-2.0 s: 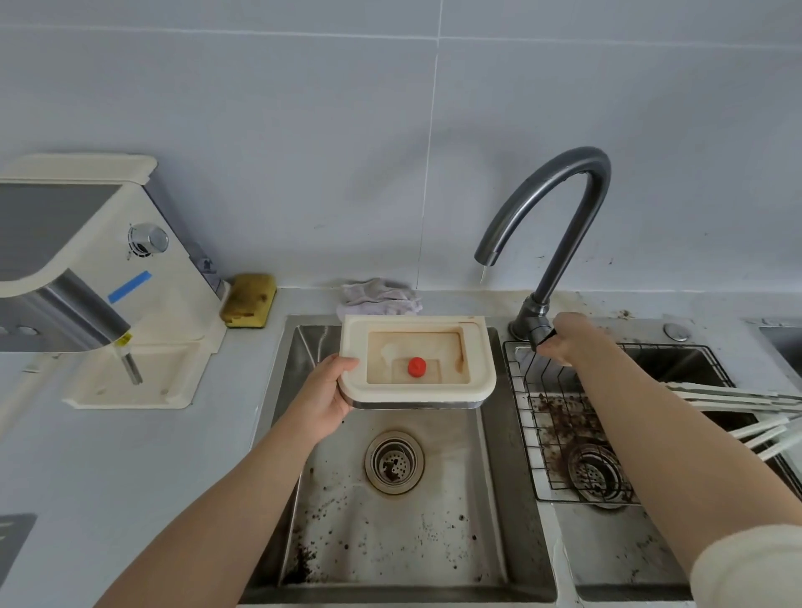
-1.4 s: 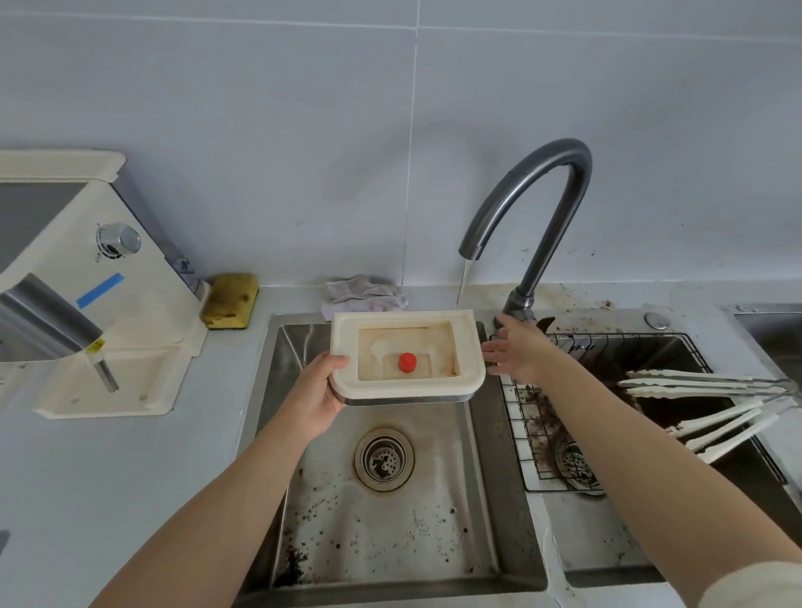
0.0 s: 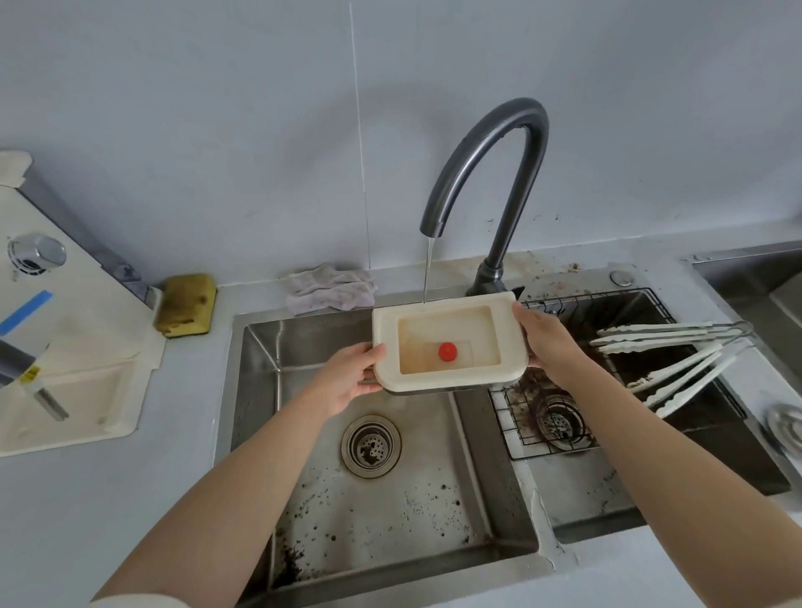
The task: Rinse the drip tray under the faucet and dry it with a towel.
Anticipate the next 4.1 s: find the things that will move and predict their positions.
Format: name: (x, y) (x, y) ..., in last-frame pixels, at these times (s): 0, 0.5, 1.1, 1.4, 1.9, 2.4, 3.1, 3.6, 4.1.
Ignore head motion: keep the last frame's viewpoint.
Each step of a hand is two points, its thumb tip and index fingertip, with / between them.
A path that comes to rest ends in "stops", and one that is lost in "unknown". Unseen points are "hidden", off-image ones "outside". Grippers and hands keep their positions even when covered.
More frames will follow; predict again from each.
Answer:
cream drip tray with red float: (449, 342) (479, 331) (472, 302) (458, 292) (428, 296) (393, 281) (389, 295) (404, 328) (417, 342)
left hand: (386, 348)/(393, 348) (416, 327)/(424, 329) (409, 300)/(407, 291) (396, 293)/(387, 275) (368, 290)/(361, 265) (341, 270)/(328, 243) (350, 268)/(330, 260) (344, 293)/(336, 313) (355, 340)/(356, 361)
right hand: (514, 301)/(501, 320) (551, 292)/(539, 312) (549, 270)/(532, 275) (535, 263)/(518, 254) (502, 281)/(482, 278) (462, 277)/(443, 274) (449, 299)/(434, 304) (464, 315)/(462, 332) (473, 295)/(486, 313)

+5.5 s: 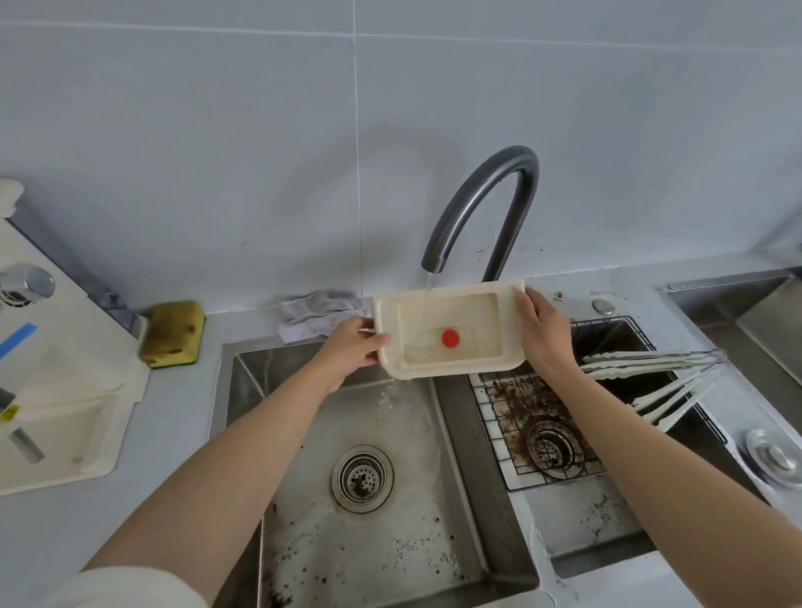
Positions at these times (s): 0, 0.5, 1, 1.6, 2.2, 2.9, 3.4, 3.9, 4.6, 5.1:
cream drip tray with red float: (450, 330) (439, 312) (417, 310) (380, 310) (431, 320) (433, 329) (376, 336) (363, 327) (369, 338) (373, 356)
left hand: (388, 338)/(385, 326) (375, 313)/(366, 294) (357, 300)/(346, 279) (319, 299)/(307, 283) (372, 336)/(367, 327) (373, 332)/(372, 323) (313, 331)/(308, 319) (294, 320)/(291, 311) (318, 318)/(312, 316) (347, 298)/(354, 302)
right hand: (522, 290)/(507, 289) (517, 284)/(497, 281) (491, 296)/(471, 294) (453, 295)/(431, 302) (497, 267)/(485, 264) (506, 287)/(483, 298) (443, 301)/(430, 315) (429, 291)/(418, 313) (430, 316)/(423, 336) (418, 363)/(409, 376)

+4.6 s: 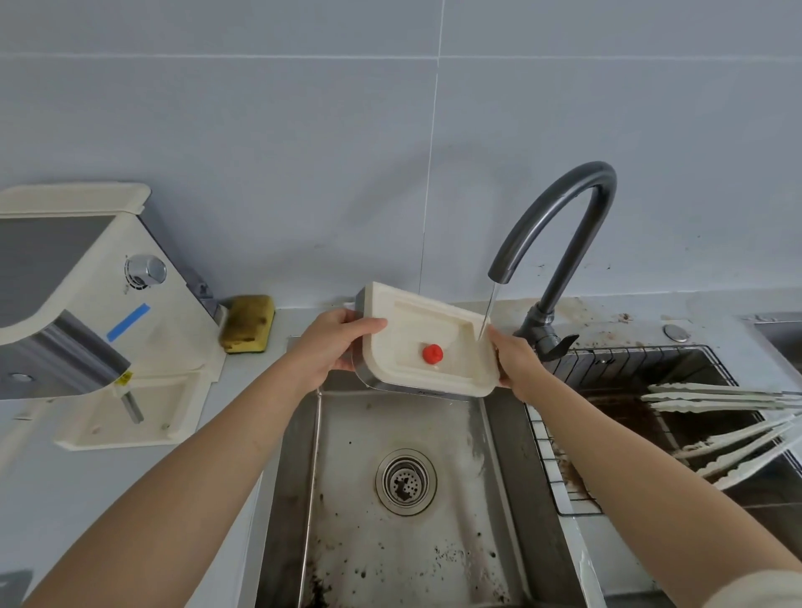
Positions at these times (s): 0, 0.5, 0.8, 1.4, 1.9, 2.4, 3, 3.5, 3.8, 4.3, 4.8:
cream drip tray with red float: (427, 342) (429, 361) (433, 359) (457, 373) (452, 372) (429, 367) (415, 367) (369, 370) (358, 376) (333, 383) (327, 388)
left hand: (383, 319)/(378, 317) (412, 302)/(417, 307) (444, 308)/(433, 308) (452, 328)/(445, 327) (442, 327)/(436, 329) (433, 318)/(426, 321) (430, 314)/(414, 320) (351, 335)/(356, 343) (313, 353)/(327, 355) (265, 376)/(290, 365) (254, 388)/(277, 374)
right hand: (488, 327)/(479, 346) (473, 372)/(462, 384) (514, 365)/(515, 374) (589, 300)/(574, 320) (578, 291)/(561, 307) (456, 441)/(475, 382) (391, 427)/(395, 409) (387, 427)/(397, 404) (377, 414)/(390, 398) (363, 391)/(377, 358) (374, 333)/(369, 303)

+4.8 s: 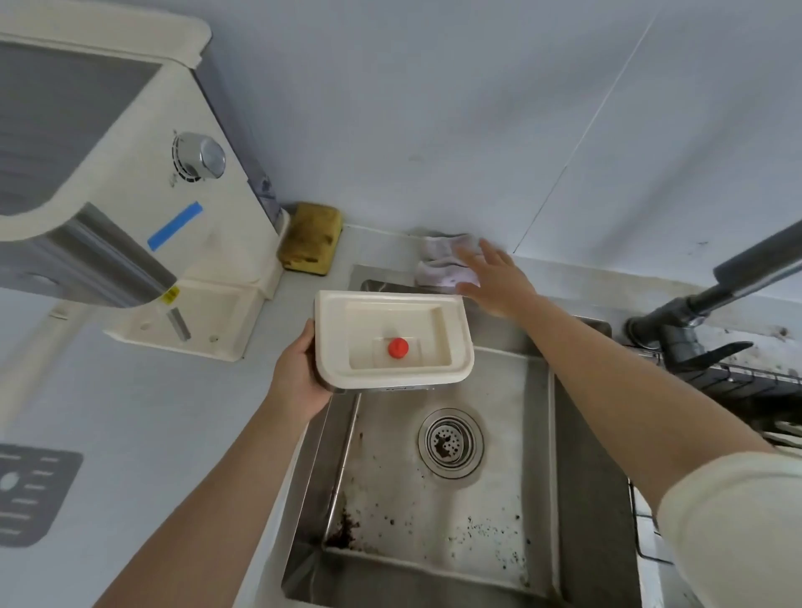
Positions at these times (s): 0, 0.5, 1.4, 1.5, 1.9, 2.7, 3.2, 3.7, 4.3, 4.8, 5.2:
cream drip tray with red float: (393, 340) (393, 342) (458, 357) (458, 358) (462, 375) (429, 360) (424, 371) (474, 394) (481, 389) (438, 371) (448, 363)
pale lilac towel: (449, 263) (446, 262) (383, 317) (383, 324) (367, 409) (519, 461) (570, 426) (426, 393) (434, 386) (549, 370) (509, 435)
left hand: (312, 321)/(340, 312) (314, 323)/(343, 315) (369, 322)/(396, 315) (368, 320)/(398, 312) (386, 344)/(399, 345) (339, 334)/(370, 326) (332, 346)/(361, 334) (380, 358)/(411, 351) (384, 355)/(413, 349) (342, 337)/(367, 335) (360, 336)/(386, 332)
right hand: (458, 282)/(458, 244) (462, 272)/(452, 252) (399, 315)/(382, 269) (391, 324)/(380, 274) (383, 385)/(357, 344) (524, 438)/(487, 416) (563, 383)/(521, 371) (425, 352)/(399, 309) (428, 352)/(434, 325) (515, 334)/(519, 295) (469, 344)/(477, 335)

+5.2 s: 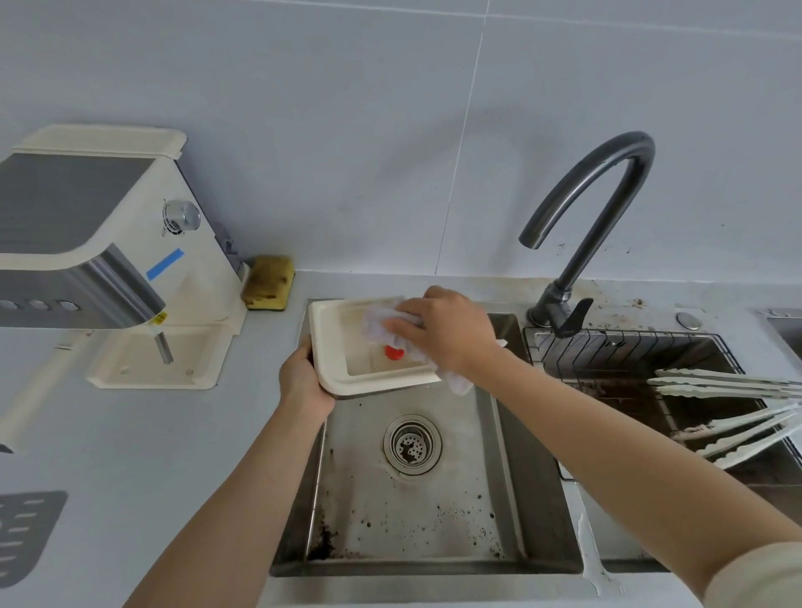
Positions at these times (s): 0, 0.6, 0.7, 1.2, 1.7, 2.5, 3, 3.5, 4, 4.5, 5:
cream drip tray with red float: (385, 346) (394, 349) (389, 348) (383, 350) (384, 356) (396, 345) (371, 322) (386, 309) (363, 326) (336, 325) (353, 342)
pale lilac towel: (399, 330) (402, 331) (413, 333) (439, 364) (442, 360) (408, 372) (355, 323) (343, 336) (396, 284) (416, 297) (435, 294)
left hand: (314, 336)/(333, 328) (318, 334)/(341, 327) (315, 334)/(335, 328) (312, 343)/(329, 334) (310, 350)/(327, 345) (325, 331)/(348, 327) (316, 339)/(324, 325) (339, 342)/(350, 329) (330, 370)/(329, 352) (286, 335)/(301, 317) (293, 327)/(306, 319)
right hand: (388, 313)/(397, 313) (396, 313)/(420, 328) (406, 312)/(428, 327) (415, 331)/(431, 350) (407, 330)/(429, 347) (384, 350)/(404, 367) (356, 326)/(365, 318) (350, 340)/(347, 318) (399, 291)/(405, 276) (426, 270)/(411, 275) (449, 267)/(431, 282)

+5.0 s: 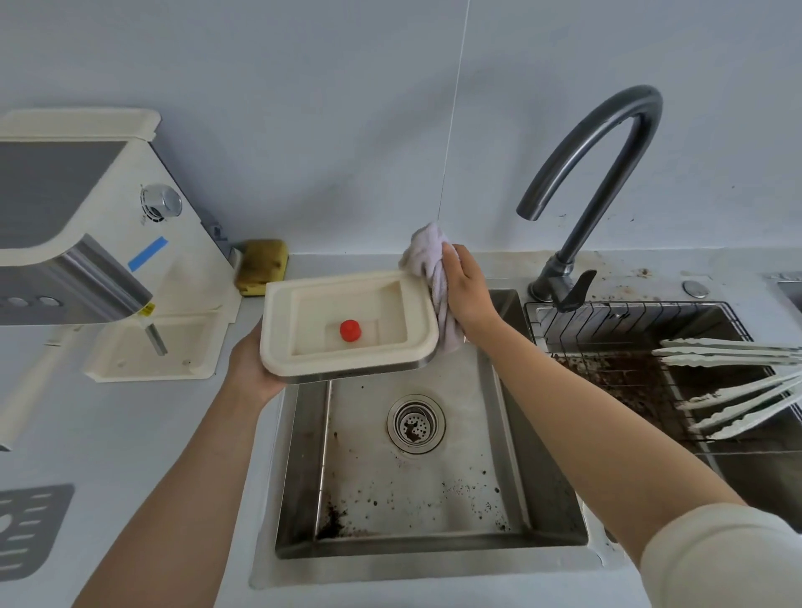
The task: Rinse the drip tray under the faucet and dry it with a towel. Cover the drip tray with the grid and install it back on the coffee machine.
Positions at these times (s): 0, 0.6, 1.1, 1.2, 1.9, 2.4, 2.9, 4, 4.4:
cream drip tray with red float: (348, 326) (368, 340) (350, 335) (348, 334) (353, 340) (297, 394) (154, 480) (136, 528) (136, 528)
pale lilac towel: (431, 273) (455, 289) (383, 248) (390, 265) (412, 262) stops
left hand: (285, 314)/(299, 304) (289, 323)/(318, 320) (271, 329)/(299, 326) (269, 328)/(297, 325) (268, 335)/(300, 330) (211, 385)/(237, 391) (64, 467)/(73, 502) outside/(6, 506) outside
right hand: (444, 244)/(427, 260) (443, 269)/(442, 278) (405, 256)/(384, 242) (414, 268)/(391, 257) (397, 314)/(403, 268) (346, 443)/(338, 349) (184, 540)/(235, 410) (124, 562)/(164, 442) outside/(27, 483)

